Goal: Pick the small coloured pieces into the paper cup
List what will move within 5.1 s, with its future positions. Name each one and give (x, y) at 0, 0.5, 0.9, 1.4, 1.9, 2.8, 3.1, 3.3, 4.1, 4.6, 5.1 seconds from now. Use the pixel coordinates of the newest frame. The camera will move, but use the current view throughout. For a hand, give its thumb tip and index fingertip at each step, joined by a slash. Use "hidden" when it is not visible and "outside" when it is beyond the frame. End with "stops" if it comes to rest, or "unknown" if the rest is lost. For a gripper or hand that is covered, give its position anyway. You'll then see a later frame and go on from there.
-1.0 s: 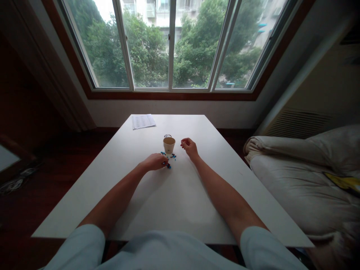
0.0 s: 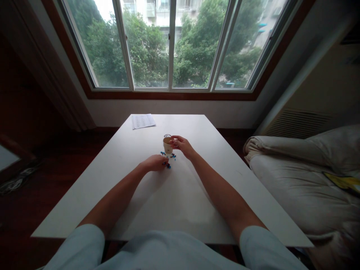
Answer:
small yellow piece: hidden hidden hidden hidden (161, 148) (192, 186) (192, 186) hidden hidden hidden hidden
left hand: (166, 165)/(165, 166) (165, 166)/(164, 167) (164, 164)/(164, 166) (165, 163)/(166, 164) (161, 149)/(163, 149) (162, 152)/(163, 153) (169, 158)/(169, 160) (186, 178)/(189, 177) (172, 160)/(173, 162) (159, 160)/(157, 159) (157, 160)/(159, 160)
right hand: (173, 141)/(172, 138) (180, 140)/(179, 140) (184, 144)/(183, 144) (183, 145)/(182, 145) (183, 145)/(182, 145) (181, 148)/(179, 149) (178, 151)/(178, 152) (180, 149)/(180, 151) (179, 150)/(178, 151) (175, 160)/(179, 161) (174, 162)/(177, 162)

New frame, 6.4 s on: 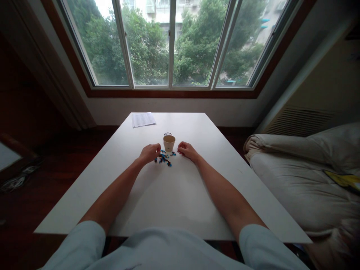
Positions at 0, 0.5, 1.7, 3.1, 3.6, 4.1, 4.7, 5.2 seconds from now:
small coloured piece: (159, 151) (163, 144) hidden hidden hidden hidden hidden hidden
small coloured piece: (178, 151) (178, 150) (178, 147) (173, 139) hidden hidden hidden hidden
left hand: (158, 152)/(159, 152) (163, 146)/(163, 145) (162, 141)/(164, 139) (162, 150)/(163, 152) (160, 153)/(161, 155) (161, 158)/(158, 158) stops
right hand: (178, 150)/(179, 149) (178, 150)/(179, 149) (180, 148)/(179, 146) (175, 138)/(175, 137) (179, 139)/(177, 137) (178, 148)/(175, 147) (173, 152)/(169, 151) (171, 155)/(167, 152)

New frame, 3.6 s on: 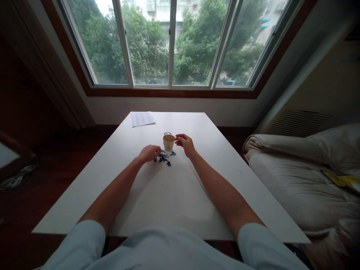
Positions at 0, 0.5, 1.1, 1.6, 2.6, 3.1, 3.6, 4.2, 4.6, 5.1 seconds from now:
right hand: (178, 138)/(176, 137) (178, 147)/(175, 147) (172, 152)/(168, 151) (170, 155)/(166, 152) (170, 154)/(166, 152) (170, 155)/(167, 152) (171, 154)/(168, 153) (171, 154)/(171, 154) (174, 150)/(174, 150) (175, 149)/(174, 149)

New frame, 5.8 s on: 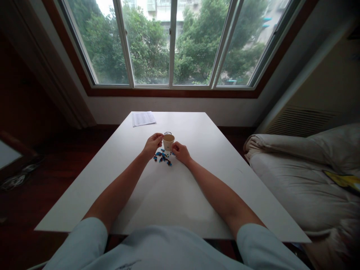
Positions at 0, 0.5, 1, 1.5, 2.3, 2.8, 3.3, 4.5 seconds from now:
small coloured piece: (172, 148) (172, 147) (173, 145) (175, 139) hidden hidden hidden hidden
left hand: (164, 137)/(164, 137) (166, 140)/(168, 137) (165, 140)/(166, 137) (166, 144)/(168, 144) (162, 152)/(162, 153) (166, 155)/(163, 152) stops
right hand: (174, 150)/(173, 149) (174, 150)/(174, 150) (174, 147)/(174, 147) (176, 139)/(176, 138) (173, 146)/(172, 145) (169, 156)/(168, 154) (170, 155)/(167, 153) (172, 153)/(171, 153)

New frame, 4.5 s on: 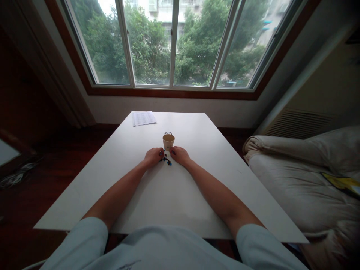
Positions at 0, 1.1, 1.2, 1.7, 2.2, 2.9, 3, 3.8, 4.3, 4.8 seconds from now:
left hand: (163, 155)/(163, 154) (162, 151)/(163, 152) (162, 151)/(163, 151) (161, 150)/(162, 151) (161, 149)/(163, 150) (161, 149)/(164, 149) (161, 149)/(163, 149) (160, 147)/(165, 140) (164, 148)/(168, 136) (165, 150)/(169, 138)
right hand: (172, 153)/(171, 153) (171, 151)/(170, 151) (172, 151)/(171, 151) (175, 147)/(171, 147) (176, 145)/(172, 140) (172, 148)/(170, 148) (170, 150)/(170, 152) (168, 155)/(169, 156) (169, 157)/(169, 156) (171, 154)/(170, 153)

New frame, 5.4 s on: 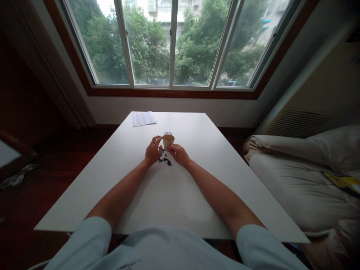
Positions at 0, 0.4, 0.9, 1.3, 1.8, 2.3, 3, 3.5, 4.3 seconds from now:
left hand: (161, 146)/(163, 137) (159, 149)/(162, 146) (162, 151)/(165, 150) (162, 152)/(165, 151) (164, 154)/(168, 153) (167, 156)/(170, 155) (170, 162)/(171, 156) (168, 157)/(170, 155) (162, 152)/(163, 152)
right hand: (171, 151)/(169, 152) (173, 147)/(170, 143) (174, 146)/(171, 138) (181, 147)/(178, 147) (177, 150)/(174, 151) (178, 150)/(174, 150) (178, 150)/(174, 151) (177, 152)/(172, 152) (176, 153)/(172, 154)

